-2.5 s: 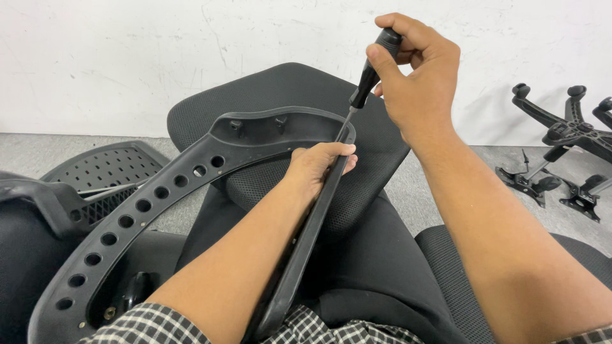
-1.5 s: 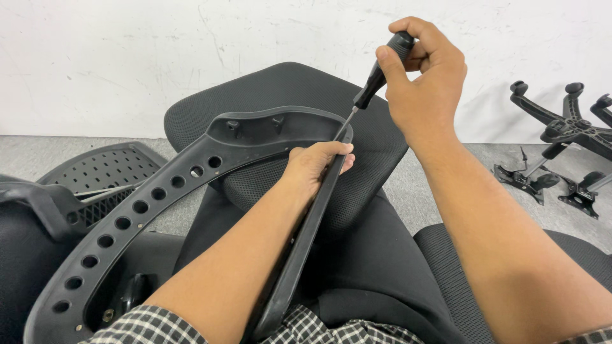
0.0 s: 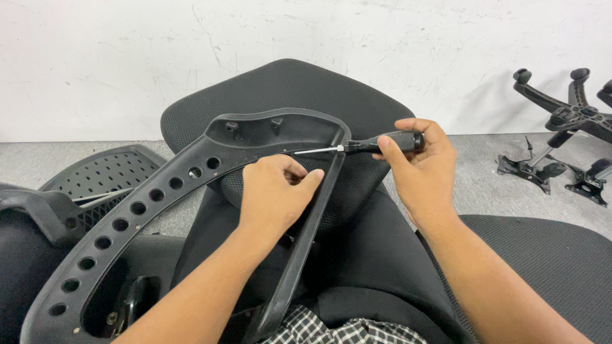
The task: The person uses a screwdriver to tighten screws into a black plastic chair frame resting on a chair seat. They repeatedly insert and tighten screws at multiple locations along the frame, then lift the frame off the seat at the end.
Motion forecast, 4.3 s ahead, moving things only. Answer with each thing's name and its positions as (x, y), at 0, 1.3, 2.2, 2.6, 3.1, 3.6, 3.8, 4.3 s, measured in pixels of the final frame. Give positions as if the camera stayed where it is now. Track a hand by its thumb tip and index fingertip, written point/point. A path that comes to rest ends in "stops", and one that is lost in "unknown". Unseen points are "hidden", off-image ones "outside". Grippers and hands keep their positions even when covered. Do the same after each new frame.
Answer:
black-handled screwdriver: (361, 145) (344, 158) (366, 140) (361, 130) (358, 139) (351, 139) (344, 140) (331, 153)
black plastic armrest frame with round holes: (166, 189) (169, 190) (207, 180) (233, 148) (242, 155) (238, 155) (237, 157) (230, 155)
left hand: (319, 171)/(304, 176) (188, 143)/(175, 158) (194, 121)/(199, 135) (199, 107)/(181, 119) (233, 127)/(204, 123) (252, 160)/(205, 135) (258, 162)/(206, 146) (246, 155)/(199, 137)
right hand: (384, 139)/(395, 125) (340, 170)/(335, 182) (371, 135)/(352, 152) (348, 138)/(351, 144) (345, 151)/(350, 157) (335, 161)/(346, 154) (335, 166)/(343, 165) (328, 165)/(336, 174)

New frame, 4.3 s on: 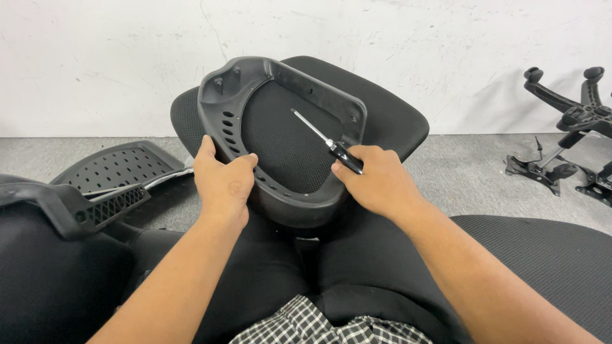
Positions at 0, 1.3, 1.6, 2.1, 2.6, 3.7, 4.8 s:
black-handled screwdriver: (338, 152) (344, 148) (358, 157) (375, 150) (402, 151) (498, 240) hidden
left hand: (253, 154)/(207, 136) (293, 136)/(284, 119) (289, 112)/(293, 130) (320, 154)/(321, 158) (377, 173)/(374, 170) (459, 250)/(477, 235) (464, 210)/(463, 196)
right hand: (336, 165)/(344, 174) (344, 170)/(349, 166) (356, 184)/(354, 166) (389, 139)/(390, 144) (394, 143)/(379, 140) (492, 258)/(495, 243) (464, 225)/(467, 214)

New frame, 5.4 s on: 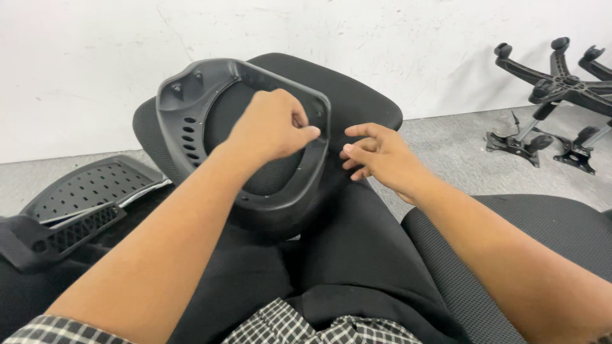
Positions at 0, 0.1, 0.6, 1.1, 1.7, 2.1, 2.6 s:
black plastic armrest frame with round holes: (196, 164) (196, 164) (205, 171) (213, 153) (336, 186) (426, 223) (510, 283)
left hand: (314, 132)/(300, 128) (276, 117)/(261, 112) (202, 142)/(168, 111) (195, 130)/(153, 121) (266, 136)/(260, 139) (348, 170)/(334, 158) (440, 208)/(425, 210)
right hand: (349, 147)/(346, 133) (332, 146)/(336, 132) (309, 161)/(339, 141) (332, 160)/(330, 162) (435, 162)/(428, 166) (507, 168)/(504, 183) (592, 221)/(584, 241)

